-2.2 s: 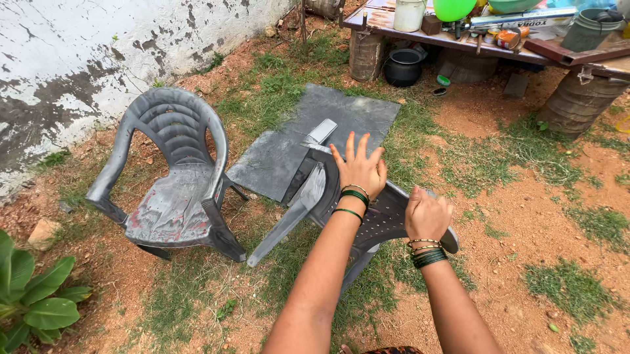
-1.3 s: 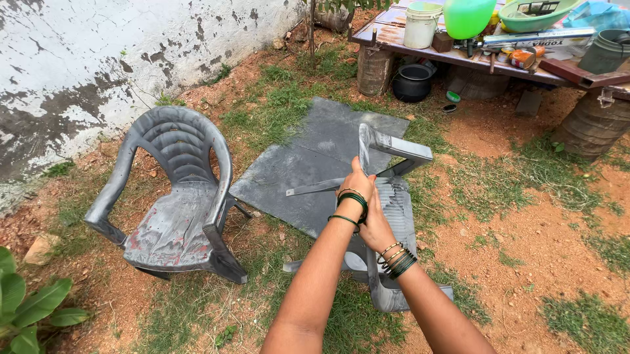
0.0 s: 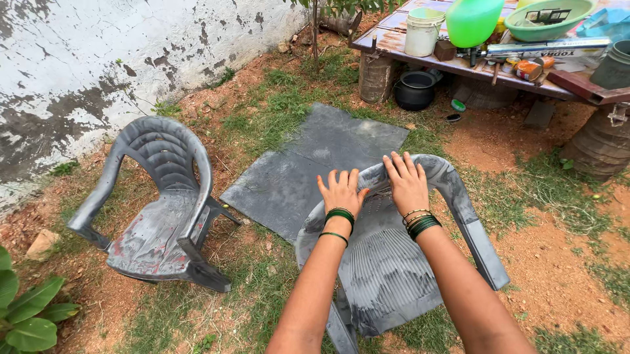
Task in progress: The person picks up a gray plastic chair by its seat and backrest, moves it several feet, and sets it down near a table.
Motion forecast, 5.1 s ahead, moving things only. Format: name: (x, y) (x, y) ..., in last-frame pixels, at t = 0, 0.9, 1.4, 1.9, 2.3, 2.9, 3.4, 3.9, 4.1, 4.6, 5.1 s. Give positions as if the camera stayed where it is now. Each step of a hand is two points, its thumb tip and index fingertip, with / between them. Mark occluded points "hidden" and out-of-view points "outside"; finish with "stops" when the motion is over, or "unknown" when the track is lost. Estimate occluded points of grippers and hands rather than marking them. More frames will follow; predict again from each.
gray plastic chair with woven-pattern backrest: (384, 236) (398, 235) (413, 229) (429, 211) (435, 184) (440, 176) (433, 172) (442, 171) (446, 172) (466, 168) (472, 171)
left hand: (367, 190)/(354, 170) (386, 185)/(380, 163) (418, 172)/(420, 151) (489, 162)/(489, 135) (522, 158)/(505, 126) (484, 146)/(483, 115) (467, 144)/(463, 117) (456, 136)/(452, 113) (462, 137)/(458, 116) (495, 129)/(477, 126) (490, 124)/(466, 136)
right hand: (392, 177)/(386, 157) (412, 175)/(410, 154) (449, 170)/(454, 147) (501, 179)/(521, 158) (507, 188)/(532, 165) (462, 183)/(488, 154) (446, 169)/(462, 154) (464, 176)/(458, 166) (485, 140)/(497, 116) (481, 122)/(478, 122) (482, 121)/(479, 121)

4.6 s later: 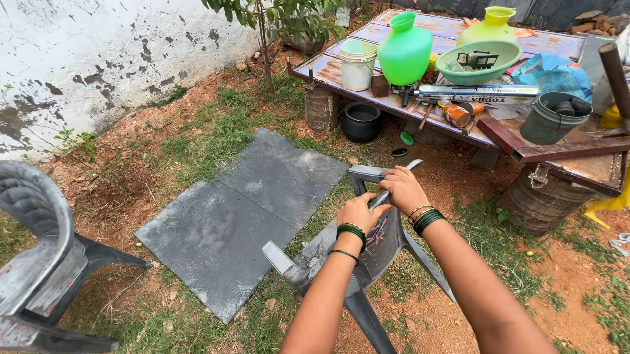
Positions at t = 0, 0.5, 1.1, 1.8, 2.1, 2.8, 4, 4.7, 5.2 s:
gray plastic chair with woven-pattern backrest: (359, 246) (366, 250) (374, 236) (401, 213) (411, 199) (453, 206) (444, 206) (451, 188) (455, 181)
left hand: (388, 206)/(375, 198) (385, 199)/(367, 205) (405, 184)/(389, 198) (431, 169)/(426, 167) (427, 160)/(398, 140) (452, 152)/(444, 127) (447, 146)/(438, 127) (451, 135)/(442, 112) (441, 131)/(429, 110)
right hand: (384, 191)/(382, 190) (386, 189)/(383, 189) (417, 187)/(411, 185) (448, 205)/(456, 205) (448, 204)/(449, 201) (422, 199)/(437, 162) (459, 147)/(458, 121) (463, 130)/(463, 107) (452, 124)/(449, 101)

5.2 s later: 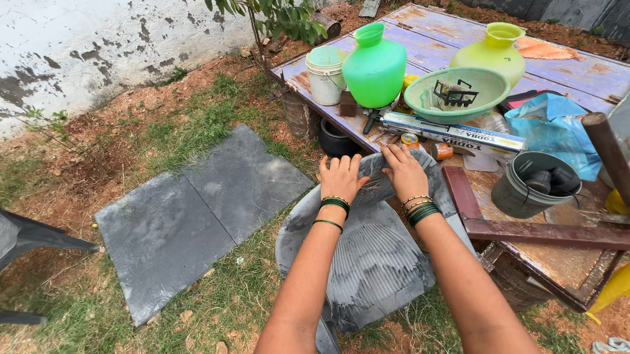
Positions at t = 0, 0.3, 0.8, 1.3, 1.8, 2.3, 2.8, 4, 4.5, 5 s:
gray plastic chair with woven-pattern backrest: (369, 236) (365, 230) (351, 225) (337, 218) (342, 211) (332, 212) (324, 213) (270, 165) (278, 153) (286, 150)
left hand: (367, 179)/(356, 155) (355, 177)/(343, 150) (322, 187)/(314, 150) (292, 188)/(279, 156) (290, 182)/(269, 155) (276, 189)/(240, 177) (271, 191)/(237, 179) (227, 149)/(189, 130) (244, 126)/(217, 107) (256, 119)/(235, 96)
right hand: (384, 172)/(384, 147) (372, 166)/(369, 141) (345, 172)/(341, 136) (332, 160)/(321, 131) (353, 156)/(358, 122) (340, 159)/(346, 124) (335, 163)/(340, 130) (296, 126)/(298, 95) (306, 110)/(311, 79) (320, 106)/(323, 77)

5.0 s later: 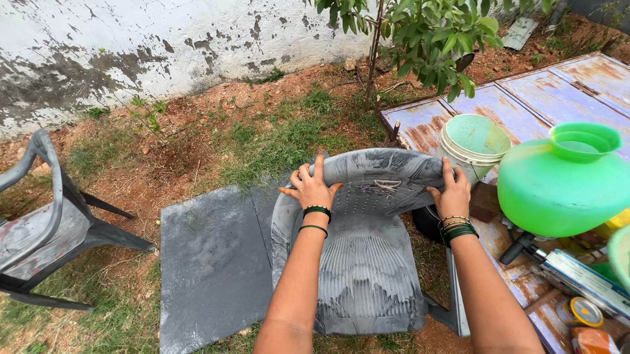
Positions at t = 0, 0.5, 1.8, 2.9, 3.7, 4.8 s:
gray plastic chair with woven-pattern backrest: (366, 241) (374, 227) (344, 197) (350, 193) (348, 194) (343, 185)
left hand: (340, 189)/(322, 157) (344, 180)/(338, 147) (294, 184)/(274, 155) (293, 198)/(267, 186) (305, 264)/(281, 248) (302, 244)/(286, 219)
right hand: (428, 190)/(446, 158) (437, 178)/(453, 148) (373, 138)/(380, 106) (288, 254)/(297, 231) (289, 251)/(300, 219) (297, 247)/(302, 227)

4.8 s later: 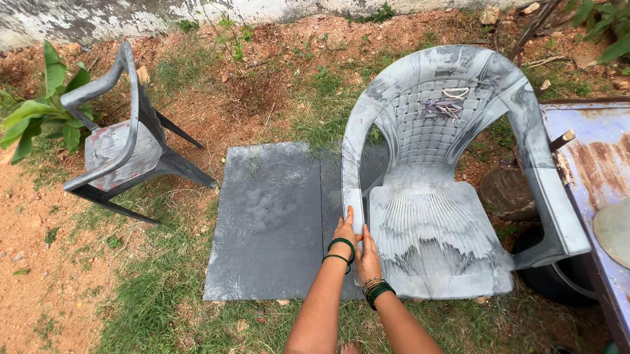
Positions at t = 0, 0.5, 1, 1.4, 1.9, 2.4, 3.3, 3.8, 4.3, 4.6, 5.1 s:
gray plastic chair with woven-pattern backrest: (433, 187) (426, 183) (425, 180) stops
left hand: (359, 239)/(348, 205) (350, 228)/(352, 206) (350, 228)/(353, 208) (358, 244)/(356, 220) (385, 246)/(368, 216) (380, 258)/(358, 226) (305, 236)/(282, 210) (248, 220)/(226, 199) (205, 204)/(182, 187) (186, 190)/(162, 175) (164, 179)/(141, 167)
right hand: (354, 246)/(366, 225) (354, 238)/(361, 216) (357, 243)/(364, 221) (372, 240)/(381, 222) (395, 251)/(410, 231) (398, 266)/(417, 247) (341, 223)/(360, 206) (293, 198)/(310, 181) (245, 179)/(259, 163) (222, 161)/(235, 146) (194, 152)/(205, 137)

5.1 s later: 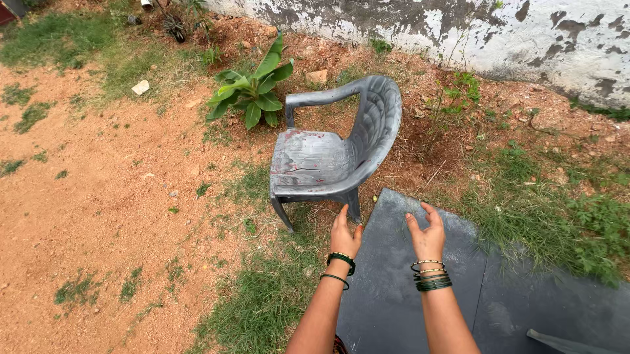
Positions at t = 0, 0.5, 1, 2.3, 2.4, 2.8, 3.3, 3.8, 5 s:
gray plastic chair with red-stained seat: (333, 155) (333, 155) (333, 155) (341, 164) (340, 163) (325, 161) (308, 161) (291, 167) (257, 176)
left hand: (360, 226)/(345, 204) (343, 206)/(330, 185) (340, 200)/(329, 177) (357, 178)/(350, 158) (357, 176)/(350, 156) (348, 157)/(345, 133) (344, 126)/(363, 115) (324, 123)/(335, 115) (281, 122)/(291, 112)
right hand: (407, 216)/(422, 205) (393, 200)/(409, 190) (385, 197)/(401, 189) (388, 164)/(402, 149) (386, 164)/(400, 148) (363, 166)/(377, 148) (345, 178)/(362, 159) (324, 172)/(339, 153) (286, 169)/(301, 151)

